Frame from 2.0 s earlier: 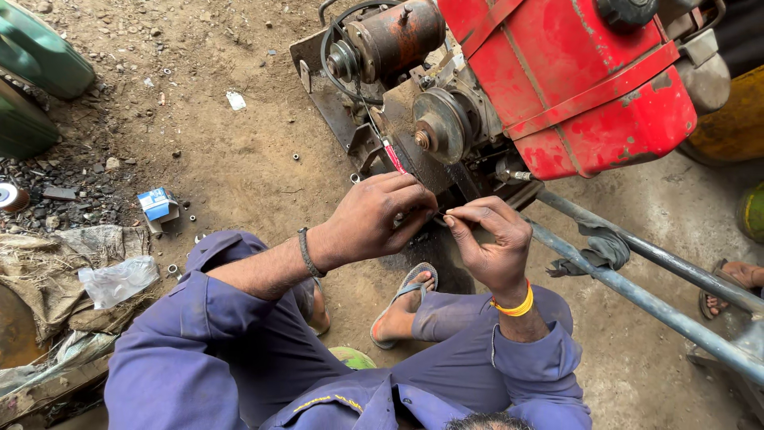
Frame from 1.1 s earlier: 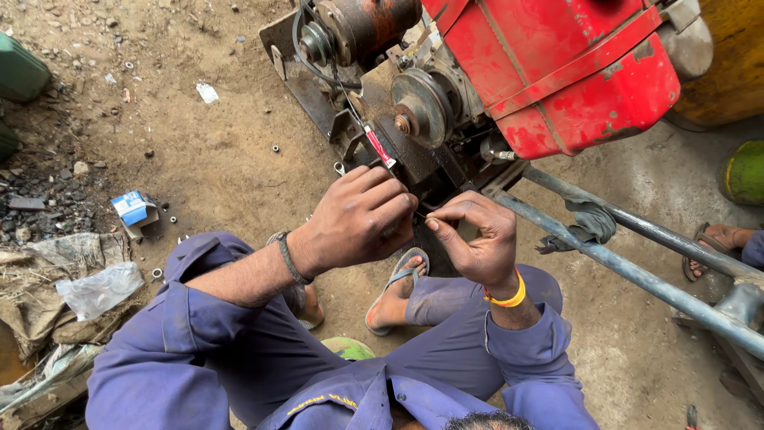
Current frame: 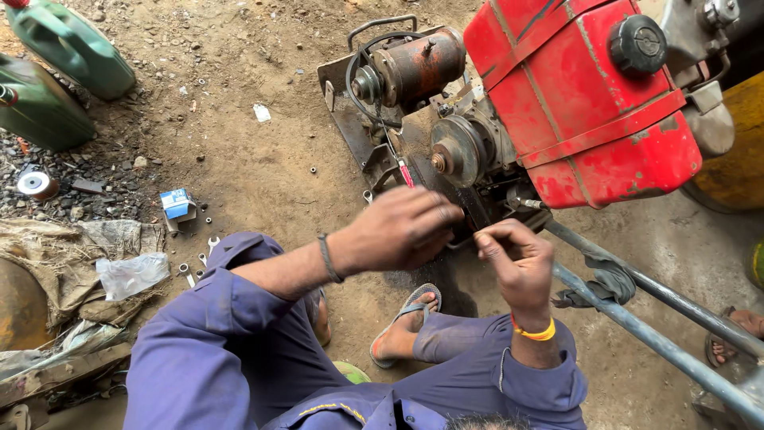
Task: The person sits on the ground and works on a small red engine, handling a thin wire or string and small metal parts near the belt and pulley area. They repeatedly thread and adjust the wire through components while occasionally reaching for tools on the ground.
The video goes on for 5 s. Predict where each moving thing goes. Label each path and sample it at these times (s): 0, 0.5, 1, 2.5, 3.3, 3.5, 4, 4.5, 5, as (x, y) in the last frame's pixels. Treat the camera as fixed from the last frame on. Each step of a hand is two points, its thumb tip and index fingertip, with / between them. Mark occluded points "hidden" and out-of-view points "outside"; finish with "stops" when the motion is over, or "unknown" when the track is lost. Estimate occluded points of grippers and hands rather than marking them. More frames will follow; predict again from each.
thin copper wire: (470, 232) (453, 244) (490, 229) (551, 215) (552, 251) (545, 252) (516, 220) (545, 235) (512, 250)
left hand: (442, 236)/(453, 216) (443, 249)/(447, 234) (425, 210)/(427, 195) (479, 269)/(472, 265) (418, 193)/(422, 206) (432, 186)/(437, 200) (505, 221)/(509, 215) (471, 200)/(475, 198) (506, 248)/(510, 244)
right hand: (481, 235)/(478, 237) (460, 246)/(464, 246) (498, 233)/(499, 236) (555, 212)/(549, 207) (554, 249)/(549, 248) (544, 247)/(535, 250) (522, 225)/(524, 223) (551, 236)/(547, 237) (512, 252)/(505, 252)

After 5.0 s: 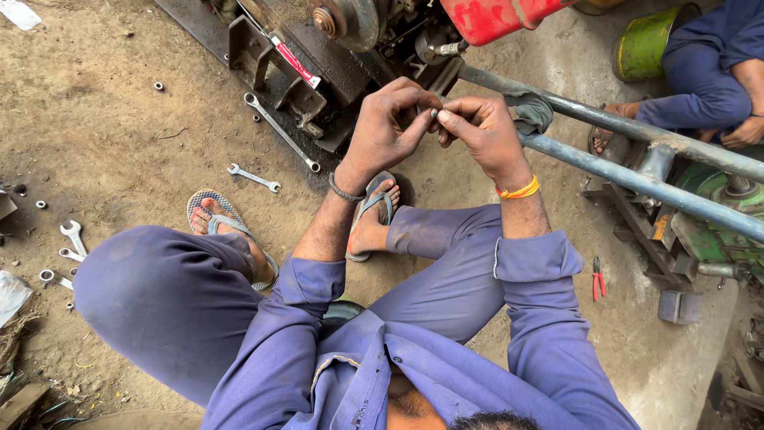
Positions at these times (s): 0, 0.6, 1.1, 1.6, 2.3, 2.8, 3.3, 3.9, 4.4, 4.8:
thin copper wire: (438, 110) (472, 103) (443, 105) (440, 104) (436, 103) (432, 103) (452, 106) (442, 110) stops
left hand: (432, 111)/(435, 104) (383, 91)/(380, 88) (438, 102)/(440, 98) (348, 47)/(355, 51) (433, 94)/(433, 95) (406, 77)/(409, 74) (392, 79)/(392, 80) (383, 70)/(390, 72) (425, 103)/(426, 93) (423, 104)/(425, 94)
right hand: (439, 112)/(431, 115) (477, 99)/(470, 102) (445, 109)/(434, 109) (456, 99)/(447, 102) (437, 105)/(435, 114) (438, 107)/(432, 115) (456, 109)/(447, 117) (447, 112)/(440, 121) (447, 111)/(445, 104) (448, 118)/(444, 114)

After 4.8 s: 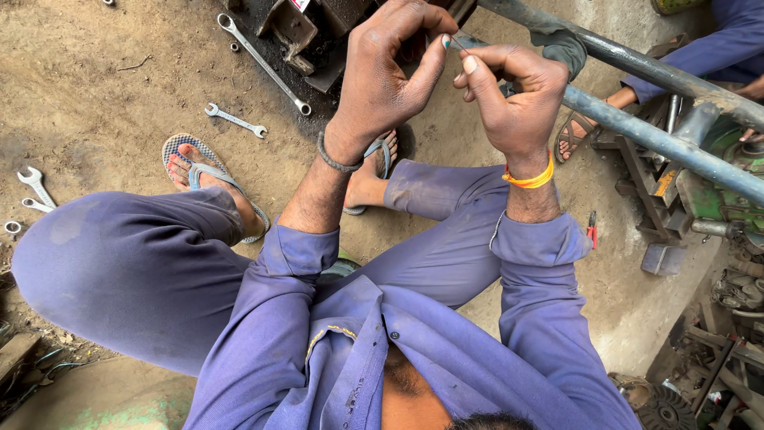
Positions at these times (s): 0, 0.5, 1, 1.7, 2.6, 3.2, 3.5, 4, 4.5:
thin copper wire: (458, 45) (497, 47) (502, 42) (490, 52) (556, 28) (544, 16) (547, 13) (464, 30) (457, 59)
left hand: (442, 38)/(446, 24) (427, 34)/(427, 29) (471, 60)/(477, 37) (472, 55)/(471, 44) (415, 43)/(408, 40) (443, 66)/(451, 61) (458, 64)/(464, 52) (466, 57)/(451, 48) (456, 73)/(432, 58)
right hand: (471, 57)/(466, 52) (524, 44)/(516, 42) (524, 46)/(520, 40) (515, 53)/(504, 57) (578, 22)/(570, 18) (567, 21)/(554, 15) (561, 27)/(556, 17) (478, 44)/(478, 32) (466, 69)/(468, 57)

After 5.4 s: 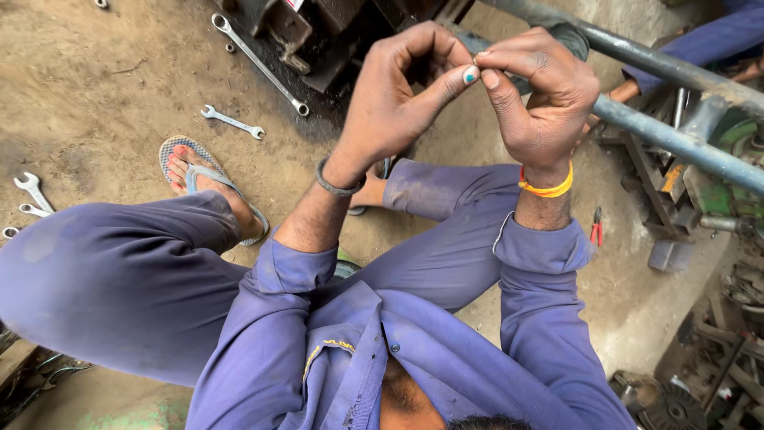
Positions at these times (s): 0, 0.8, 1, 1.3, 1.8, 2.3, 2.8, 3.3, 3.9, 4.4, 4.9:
thin copper wire: (476, 61) (450, 124) (445, 139) (447, 146) (447, 115) (456, 67) (458, 76) (473, 77) (494, 78) (480, 87) hidden
left hand: (472, 73)/(460, 70) (450, 117)/(438, 114) (446, 132)/(434, 126) (444, 140)/(433, 133) (444, 124)/(442, 121) (452, 76)/(434, 60) (451, 78)/(436, 74) (440, 57)/(420, 48) (479, 91)/(471, 72) (475, 83)/(472, 70) (382, 31)/(376, 36)
right hand: (481, 69)/(484, 59) (457, 111)/(462, 103) (453, 120)/(457, 111) (452, 130)/(457, 118) (451, 109)/(453, 105) (455, 76)/(468, 68) (457, 84)/(466, 77) (482, 127)/(494, 127) (506, 68)/(502, 60) (492, 73)/(497, 76) (485, 91)/(482, 90)

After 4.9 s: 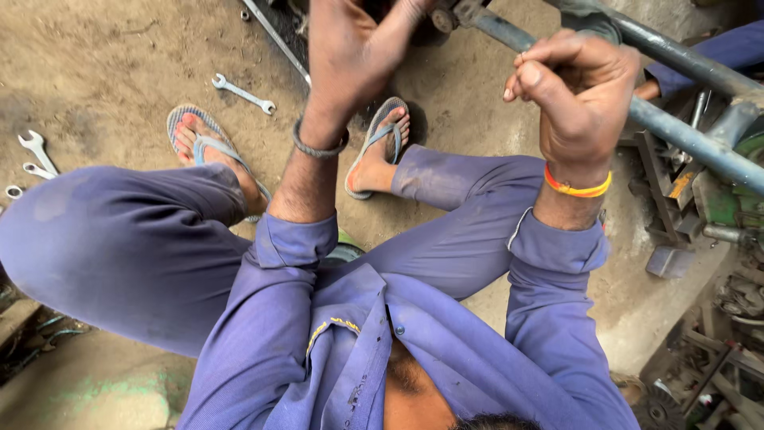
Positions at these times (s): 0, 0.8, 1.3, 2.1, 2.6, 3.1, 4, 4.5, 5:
thin copper wire: hidden hidden hidden hidden hidden hidden (543, 97) (524, 90) (524, 92)
left hand: outside (457, 15)/(448, 13) (452, 16)/(444, 12) (451, 15)/(443, 8) (457, 14)/(449, 9) (456, 10)/(447, 6) (524, 107)/(531, 98) (516, 83)/(517, 77) (515, 91)/(520, 76)
right hand: (528, 64)/(524, 63) (594, 341)/(602, 345) (597, 335)/(602, 340) (597, 331)/(599, 333) (596, 330)/(597, 328) (602, 293)/(604, 292) (552, 109)/(538, 125) (529, 98)/(516, 107) (513, 99)/(512, 100)

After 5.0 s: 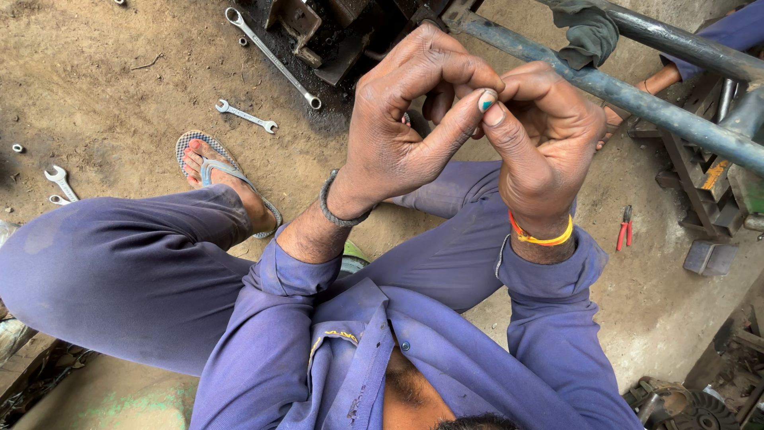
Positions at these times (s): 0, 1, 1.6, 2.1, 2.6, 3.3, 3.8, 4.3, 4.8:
thin copper wire: (498, 97) (504, 86) (467, 83) (485, 79) (485, 92) (510, 83) (501, 92) (468, 132) hidden
left hand: (486, 97)/(488, 82) (480, 84)/(491, 60) (465, 73)/(456, 74) (477, 81)/(474, 66) (491, 109)/(485, 90) (485, 89)/(471, 77) (466, 97)/(454, 86) (463, 137)/(445, 125) (411, 92)/(394, 86)
right hand: (489, 104)/(490, 105) (510, 95)/(498, 102) (477, 96)/(476, 92) (497, 84)/(492, 84) (492, 90)/(502, 88) (550, 77)/(544, 80) (496, 95)/(499, 85) (480, 137)/(482, 128) (531, 196)/(535, 196)

